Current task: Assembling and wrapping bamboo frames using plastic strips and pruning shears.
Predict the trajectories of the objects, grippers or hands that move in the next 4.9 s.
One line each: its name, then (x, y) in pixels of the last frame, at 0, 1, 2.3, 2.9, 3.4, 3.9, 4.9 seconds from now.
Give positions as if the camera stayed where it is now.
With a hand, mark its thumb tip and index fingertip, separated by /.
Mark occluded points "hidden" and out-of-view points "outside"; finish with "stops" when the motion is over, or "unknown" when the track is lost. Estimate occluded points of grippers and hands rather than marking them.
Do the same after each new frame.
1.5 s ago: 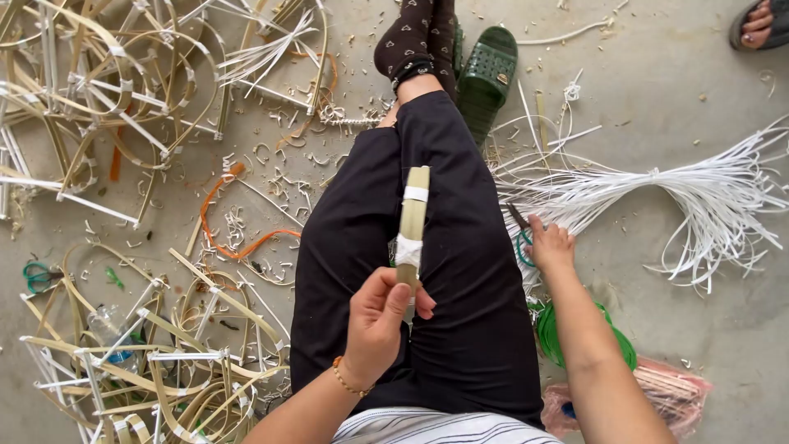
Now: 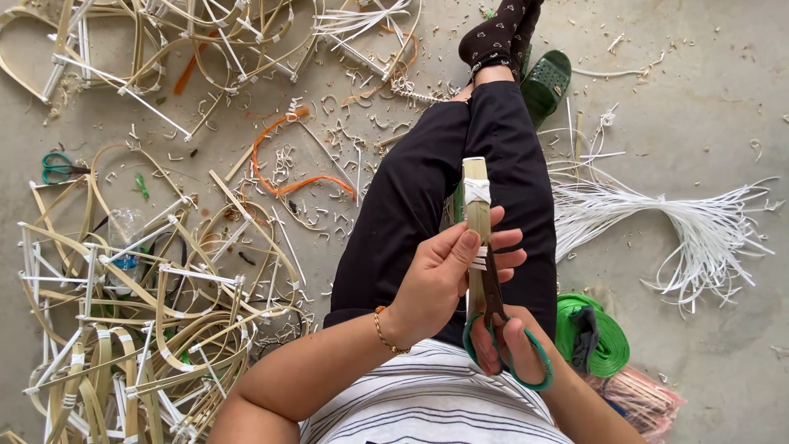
U-shaped bamboo frame with white crossbar: (477, 228) (465, 206) (539, 198) (525, 225) (506, 260) (509, 265) (432, 152)
teal-handled scissors: (497, 323) (554, 286) stops
left hand: (470, 232)/(501, 213) (478, 217)/(475, 218) (462, 196)/(470, 188) (498, 158)/(508, 157) (475, 251)/(470, 259) (503, 265)/(480, 279) (374, 200)/(389, 217)
right hand: (521, 325)/(492, 352) (473, 276)/(469, 273) (638, 246)/(601, 271) (614, 212)/(604, 245) (544, 271)/(538, 287) (524, 275)/(514, 285) (526, 222)/(530, 228)

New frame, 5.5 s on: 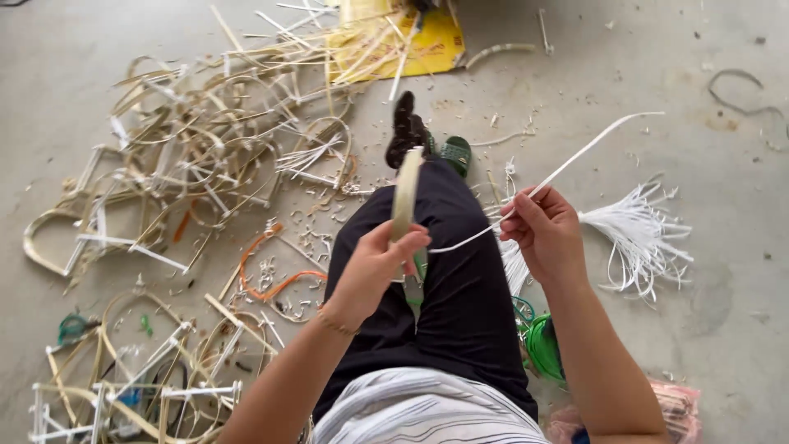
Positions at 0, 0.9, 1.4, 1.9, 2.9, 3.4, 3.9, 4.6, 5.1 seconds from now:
U-shaped bamboo frame with white crossbar: (407, 203) (384, 244) (268, 161) (298, 176) (342, 282) (347, 279) (336, 280) (336, 260) (332, 268)
white plastic strip: (542, 185) (446, 235) (432, 193) (471, 134) (315, 204) (327, 225) (314, 206) (369, 158) (398, 292)
left hand: (414, 237)/(422, 235) (372, 285)/(381, 265) (264, 200)/(273, 208) (269, 192)/(288, 210) (310, 283)/(314, 310) (323, 290)/(328, 308) (317, 293)/(324, 284) (321, 272)/(321, 261) (322, 280)/(326, 266)
right hand: (525, 197)/(520, 199) (406, 249)/(403, 248) (596, 189)/(600, 198) (548, 140)/(547, 139) (342, 256)/(340, 262) (347, 249)/(344, 253) (342, 249)/(339, 252) (362, 227)/(362, 227) (339, 285)/(337, 285)

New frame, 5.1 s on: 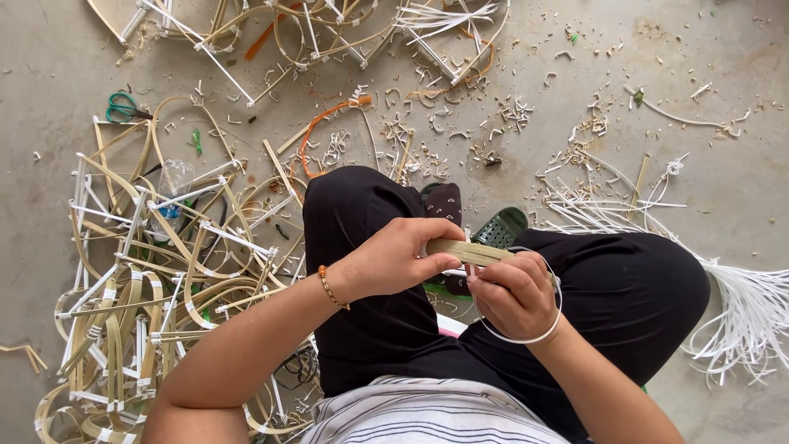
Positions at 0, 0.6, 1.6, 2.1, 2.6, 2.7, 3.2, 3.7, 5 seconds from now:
U-shaped bamboo frame with white crossbar: (471, 254) (471, 258) (484, 280) (472, 284) (476, 282) (470, 280) (471, 274) (483, 263) (486, 267)
white plastic strip: (542, 331) (557, 324) (463, 252) (448, 316) (454, 289) (453, 285) (456, 273) (456, 273) (575, 318)
left hand: (456, 264)/(462, 245) (458, 269)/(472, 247) (458, 286)/(459, 264) (447, 294)/(449, 288) (448, 290)/(452, 288) (445, 295)/(449, 295) (443, 289)/(447, 283) (455, 262)/(454, 272) (459, 277)/(464, 259)
right hand: (468, 275)/(474, 282) (465, 292)/(475, 289) (472, 250)/(468, 264) (493, 281)/(490, 292) (515, 278)/(499, 289) (507, 289)/(504, 300) (505, 278)/(502, 287) (507, 267)/(504, 278) (503, 294)/(510, 301)

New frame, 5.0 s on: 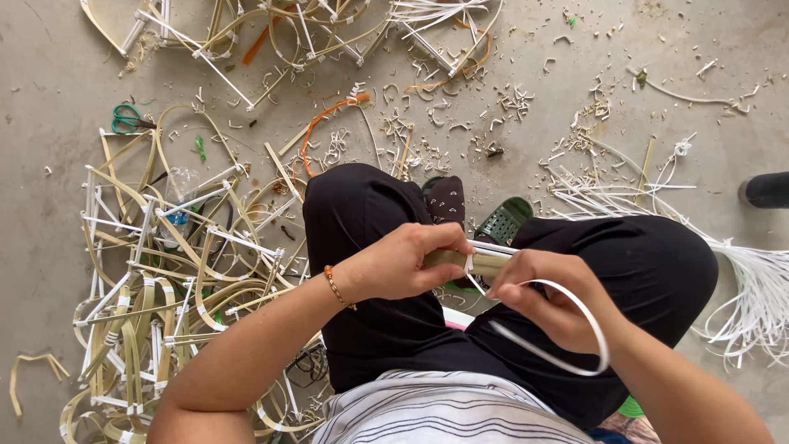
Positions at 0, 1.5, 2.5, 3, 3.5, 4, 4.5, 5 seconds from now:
U-shaped bamboo frame with white crossbar: (487, 259) (490, 258) (486, 261) (498, 259) (490, 263) (502, 256) (591, 203) (501, 156)
white plastic strip: (579, 308) (461, 259) (456, 275) (494, 334) (484, 194) (473, 209) (464, 192) (467, 207)
left hand: (460, 271)/(464, 252) (457, 266)/(459, 244) (459, 267)/(464, 257) (459, 286)/(465, 260) (454, 276)/(472, 245) (449, 250)/(477, 241) (457, 199)/(470, 191) (451, 208)/(471, 214)
right hand: (504, 286)/(512, 293) (465, 293)/(453, 289) (485, 290)/(471, 282) (462, 321)/(473, 307) (468, 215)/(476, 229) (463, 222)/(480, 239) (538, 180)/(522, 161) (581, 229)/(577, 223)

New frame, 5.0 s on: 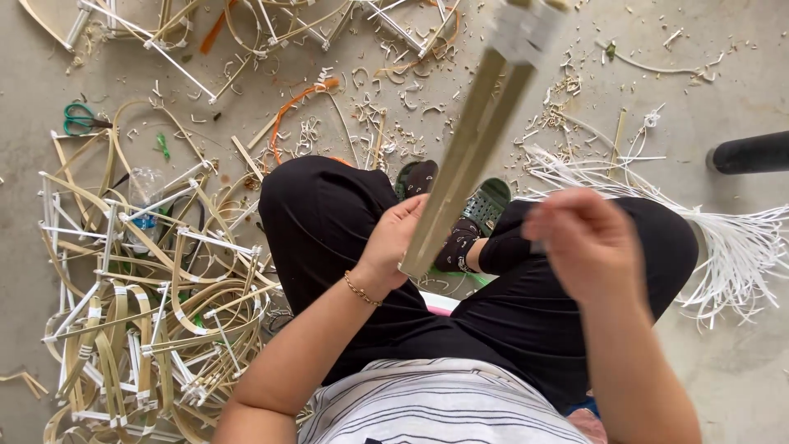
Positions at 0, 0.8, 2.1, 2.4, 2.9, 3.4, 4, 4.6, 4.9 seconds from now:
U-shaped bamboo frame with white crossbar: (475, 142) (504, 164) (496, 162) (483, 139) (432, 136) (478, 135) (501, 135) (441, 148) (431, 165)
teal-handled scissors: hidden hidden hidden hidden hidden (628, 322) (529, 279) (630, 299) (577, 342)
white plastic strip: (443, 197) (450, 221) hidden (451, 281) (474, 251) (526, 297) (513, 298) (534, 348) (516, 377)
left hand: (427, 199)/(448, 204) (438, 216)/(460, 223) (441, 210)/(460, 210) (432, 194)/(448, 203) (457, 205)/(473, 205) (485, 202)/(503, 201) (513, 211)/(527, 213) (551, 219)/(567, 223) (549, 241)/(570, 240)
right hand: (557, 213)/(551, 207) (466, 218)/(465, 199) (469, 245)/(468, 239) (475, 339)/(479, 338) (476, 304)/(476, 296) (683, 402)/(682, 351) (531, 283)/(536, 266) (607, 293)/(644, 275) (543, 340)/(580, 316)

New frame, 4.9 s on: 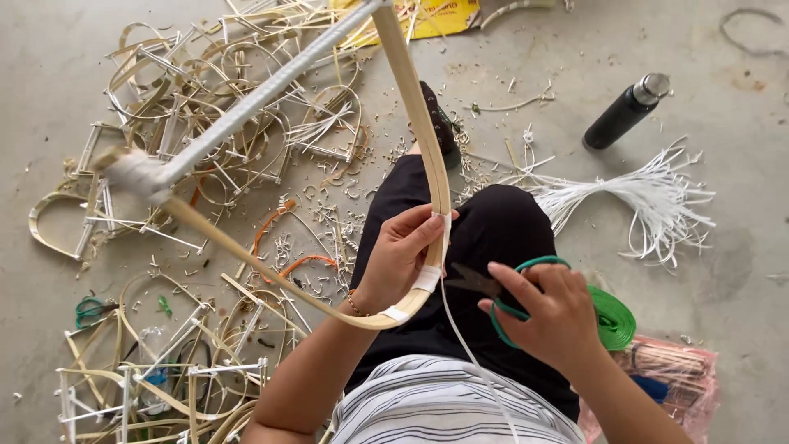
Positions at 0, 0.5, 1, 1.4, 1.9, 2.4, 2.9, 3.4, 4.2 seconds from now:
U-shaped bamboo frame with white crossbar: (327, 197) (366, 219) (434, 190) (469, 187) (458, 254) (467, 255) (469, 267) (431, 287) (424, 289)
teal-handled scissors: (508, 294) (484, 299) (542, 256) (541, 248) (540, 238) stops
white plastic strip: (459, 335) (448, 340) (432, 236) stops
left hand: (436, 218)/(455, 213) (430, 251)/(446, 250) (428, 241)/(432, 229) (429, 232)/(419, 213) (390, 213)/(386, 200) (403, 225)/(394, 205) (430, 253)/(414, 218) (435, 205)/(444, 195) (489, 313)/(488, 295)
right hand: (486, 306)/(493, 268) (468, 307)/(481, 268) (526, 258)/(546, 239) (529, 211)/(514, 187) (506, 257)/(499, 232) (520, 260)/(513, 233) (510, 259)/(499, 239) (486, 259)/(475, 254) (510, 316)/(521, 347)

